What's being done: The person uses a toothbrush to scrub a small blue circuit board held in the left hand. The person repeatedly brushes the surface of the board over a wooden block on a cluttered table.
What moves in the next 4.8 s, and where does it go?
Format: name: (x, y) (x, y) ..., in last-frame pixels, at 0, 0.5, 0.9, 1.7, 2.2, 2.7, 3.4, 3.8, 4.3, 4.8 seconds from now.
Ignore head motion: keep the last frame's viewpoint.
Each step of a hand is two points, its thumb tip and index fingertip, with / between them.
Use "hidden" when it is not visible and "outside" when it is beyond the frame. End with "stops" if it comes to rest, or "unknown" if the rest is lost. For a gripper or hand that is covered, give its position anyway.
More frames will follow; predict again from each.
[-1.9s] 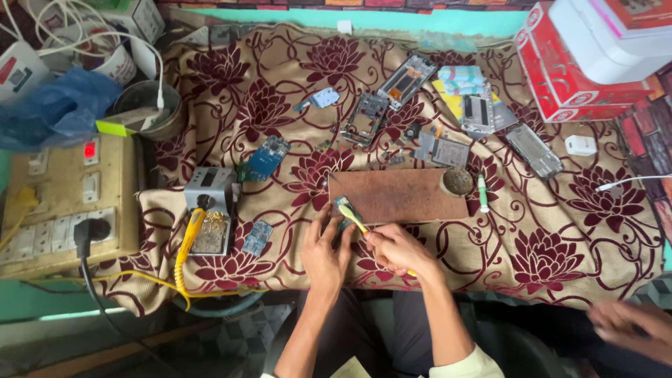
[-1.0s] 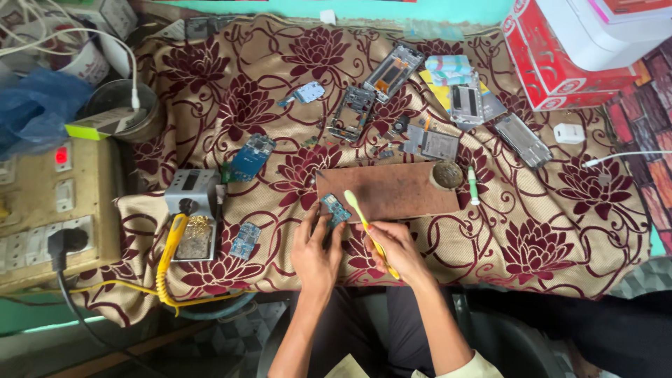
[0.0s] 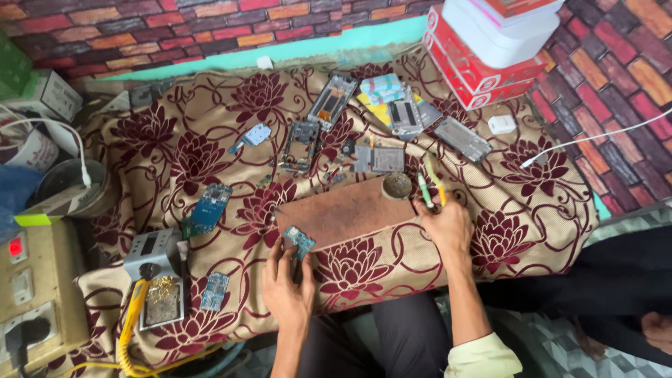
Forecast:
yellow toothbrush: (439, 186) (478, 191) (463, 181) (340, 229) (324, 240) (329, 243) (328, 243) (328, 244) (326, 244) (331, 240)
green and white screwdriver: (424, 189) (462, 189) (431, 193) (419, 185) (419, 185) (419, 185) (419, 185) (419, 185) (419, 185) hidden
right hand: (420, 203)/(437, 202) (472, 206)/(458, 210) (452, 190)/(450, 186) (345, 245)/(344, 234) (331, 251)/(328, 249) (335, 253)/(332, 256) (334, 254)/(330, 254) (334, 254)/(330, 254) (333, 253)/(329, 252) (335, 249)/(335, 256)

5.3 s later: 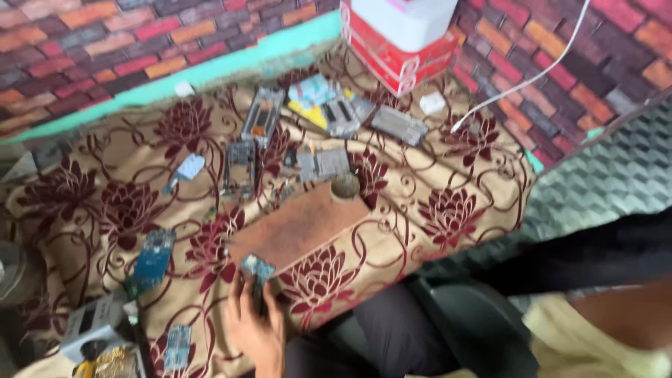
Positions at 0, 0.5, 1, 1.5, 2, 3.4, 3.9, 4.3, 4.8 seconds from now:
yellow toothbrush: (479, 217) outside hidden hidden hidden (280, 276) (283, 289) (281, 276) (292, 272)
left hand: (264, 282)/(248, 277) (263, 277)/(248, 274) (267, 286)/(250, 279) (271, 296)/(256, 286) (267, 290)/(252, 285) (268, 283)/(252, 277) stops
right hand: (582, 192)/(599, 187) (643, 146)/(655, 141) (394, 138)/(391, 129) (555, 163)/(553, 154) (590, 213)/(587, 203) (298, 286)/(288, 276) (300, 303)/(297, 302) (301, 295)/(301, 296) (303, 281)/(292, 272)

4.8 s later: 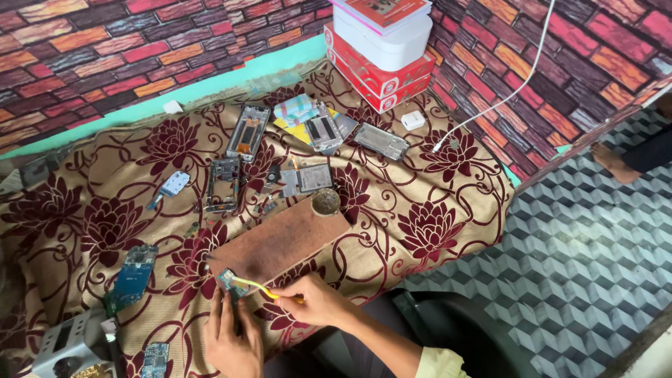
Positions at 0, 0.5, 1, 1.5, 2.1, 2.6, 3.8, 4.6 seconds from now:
yellow toothbrush: (269, 293) (269, 297) (271, 296) (267, 297) (268, 310) (258, 297) (257, 291) (253, 290)
right hand: (280, 303)/(269, 293) (282, 307)/(273, 296) (283, 307)/(273, 295) (279, 308)/(271, 295) (283, 317)/(268, 306) (290, 315)/(263, 297) (281, 307)/(264, 294) (280, 316)/(268, 305)

